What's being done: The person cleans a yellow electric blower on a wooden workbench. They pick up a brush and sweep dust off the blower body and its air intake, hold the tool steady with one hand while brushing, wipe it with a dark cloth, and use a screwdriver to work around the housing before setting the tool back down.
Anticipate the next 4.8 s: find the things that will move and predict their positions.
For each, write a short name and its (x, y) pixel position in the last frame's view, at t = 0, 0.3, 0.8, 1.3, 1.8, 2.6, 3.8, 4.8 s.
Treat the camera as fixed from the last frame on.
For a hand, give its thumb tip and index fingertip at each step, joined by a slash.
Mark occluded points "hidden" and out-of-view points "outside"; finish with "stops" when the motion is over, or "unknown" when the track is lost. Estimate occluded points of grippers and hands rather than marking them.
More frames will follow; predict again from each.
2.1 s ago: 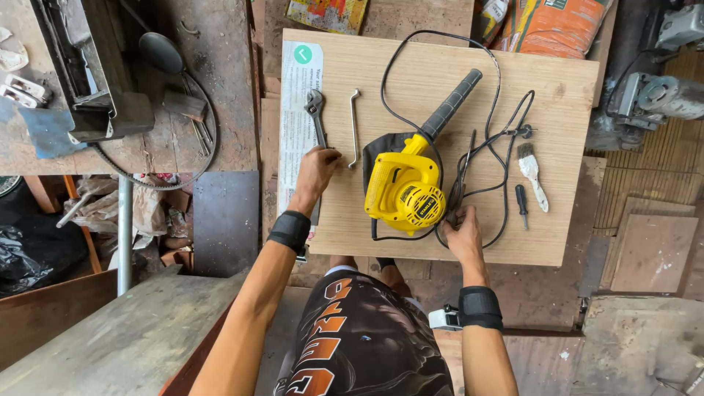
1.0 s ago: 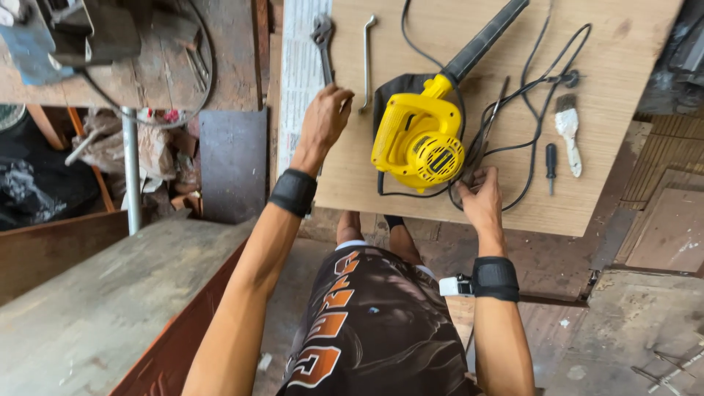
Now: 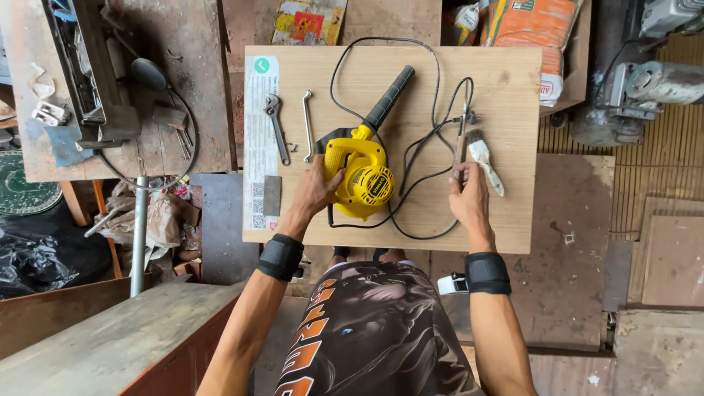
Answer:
yellow electric blower: (359, 168) (373, 172) (379, 171) (371, 172) (356, 163) (364, 170) (360, 173) (379, 169)
long wooden-handled screwdriver: (461, 143) (493, 144) (476, 142) (479, 141) (482, 145) (483, 143) (453, 144) (453, 144)
left hand: (343, 170)/(328, 160) (355, 174)/(336, 158) (378, 176)/(355, 175) (349, 164)/(342, 171) (335, 161)/(313, 148) (329, 169)/(326, 166) (332, 170)/(344, 167) (384, 192)/(392, 182)
right hand: (452, 179)/(460, 168) (482, 175)/(493, 161) (455, 180)/(469, 162) (456, 179)/(472, 161) (457, 179)/(474, 162) (460, 179)/(474, 161) (365, 173)/(375, 161) (409, 190)/(413, 178)

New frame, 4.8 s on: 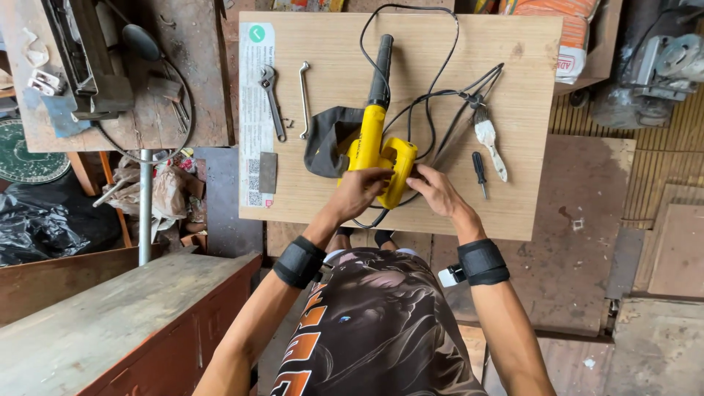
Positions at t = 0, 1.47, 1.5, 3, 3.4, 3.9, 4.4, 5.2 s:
yellow electric blower: (377, 157) (370, 162) (369, 161) (367, 156) (367, 156) (368, 152) (359, 155) (362, 152)
left hand: (382, 182)/(391, 170) (362, 177)/(347, 142) (361, 176)/(346, 142) (351, 159)/(342, 139) (341, 169)/(338, 145) (373, 184)/(343, 146) (348, 182)/(344, 154) (365, 179)/(339, 152)
right hand: (410, 179)/(415, 165) (397, 197)/(399, 159) (398, 194)/(398, 159) (397, 181)/(394, 165) (401, 176)/(400, 173) (390, 177)/(396, 173) (360, 192)/(369, 167) (380, 178)/(391, 162)

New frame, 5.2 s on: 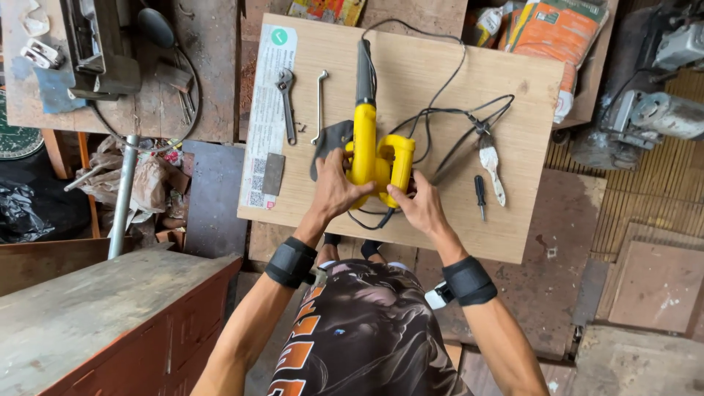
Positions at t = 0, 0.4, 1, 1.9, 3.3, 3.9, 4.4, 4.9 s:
yellow electric blower: (374, 161) (389, 165) (419, 165) (424, 171) (410, 184) stops
long wooden-handled screwdriver: (458, 157) (458, 157) (478, 149) (540, 146) (420, 156) (454, 144) (462, 141) (429, 145)
left hand: (375, 187)/(350, 158) (395, 186)/(378, 158) (422, 202)/(420, 172) (412, 195)/(411, 159) (413, 188)/(402, 154) stops
right hand: (391, 188)/(400, 173) (405, 193)/(403, 182) (469, 184)/(451, 162) (521, 155)/(538, 139) (447, 154)/(481, 130) (476, 129)/(523, 107) (489, 127)/(535, 103) (444, 142)/(458, 112)

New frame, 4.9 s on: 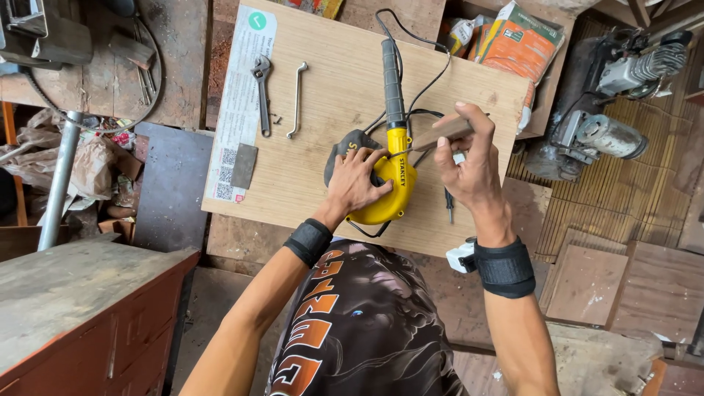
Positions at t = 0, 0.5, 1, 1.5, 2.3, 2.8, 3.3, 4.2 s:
long wooden-handled screwdriver: (440, 135) (444, 138) (425, 139) (423, 133) (430, 147) (425, 156) (420, 152) (416, 155)
right hand: (441, 137)/(461, 106) (444, 142)/(470, 114) (425, 128)/(430, 115) (435, 98)/(427, 115) (433, 126)/(463, 130) (425, 153)/(434, 134) (425, 149)/(416, 128) (415, 155)/(423, 132)

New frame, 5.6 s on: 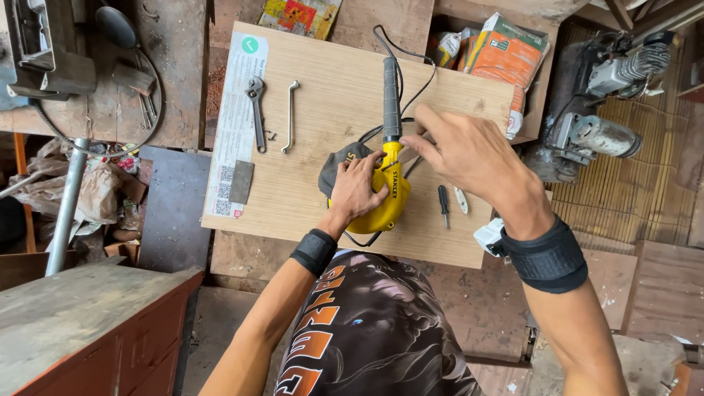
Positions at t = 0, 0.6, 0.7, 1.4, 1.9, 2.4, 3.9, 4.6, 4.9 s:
long wooden-handled screwdriver: (410, 152) (414, 149) (414, 147) (415, 150) (415, 155) (403, 157) (400, 163) (406, 158) (407, 164)
left hand: (386, 186)/(380, 152) (387, 186)/(384, 160) (386, 187)/(384, 160) (385, 185)/(382, 159) (383, 181)/(381, 163) (381, 179)/(380, 162) (383, 180)/(377, 163) (380, 169)/(377, 160) (384, 171)/(379, 161)
right hand: (409, 142)/(427, 127) (414, 146)/(428, 121) (414, 140)/(439, 124) (416, 135)/(419, 111) (412, 155)/(420, 130) (398, 150)/(402, 114) (408, 167)/(408, 146) (404, 148)/(425, 135) (406, 152)/(407, 139)

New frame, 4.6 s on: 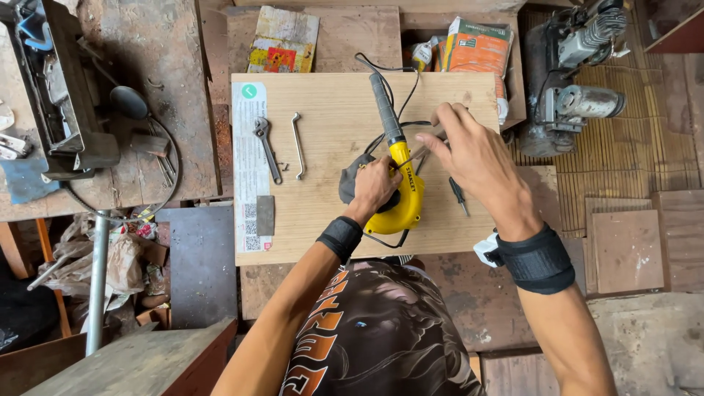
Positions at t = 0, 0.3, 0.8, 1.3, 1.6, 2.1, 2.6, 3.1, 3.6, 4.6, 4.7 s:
long wooden-handled screwdriver: (428, 146) (431, 150) (443, 142) (468, 136) (457, 136) (476, 127) (521, 116) (510, 111) (506, 109) (489, 106) (494, 108)
left hand: (399, 173)/(394, 166) (403, 173)/(396, 166) (402, 169)/(392, 163) (406, 168)/(396, 163) (409, 168)/(398, 162) (403, 163)/(391, 163) (385, 152)/(376, 152) (383, 157)/(375, 149) (391, 154)/(381, 146) (393, 157)/(382, 156) (391, 152)/(382, 151)
right hand: (424, 137)/(440, 122) (428, 139)/(426, 128) (445, 133)/(429, 110) (469, 127)/(458, 104) (455, 130)/(449, 108) (464, 143)/(460, 108) (514, 121)/(519, 95) (506, 116)/(515, 95) (506, 114)/(512, 94) (487, 104)/(493, 87) (495, 101)/(503, 84)

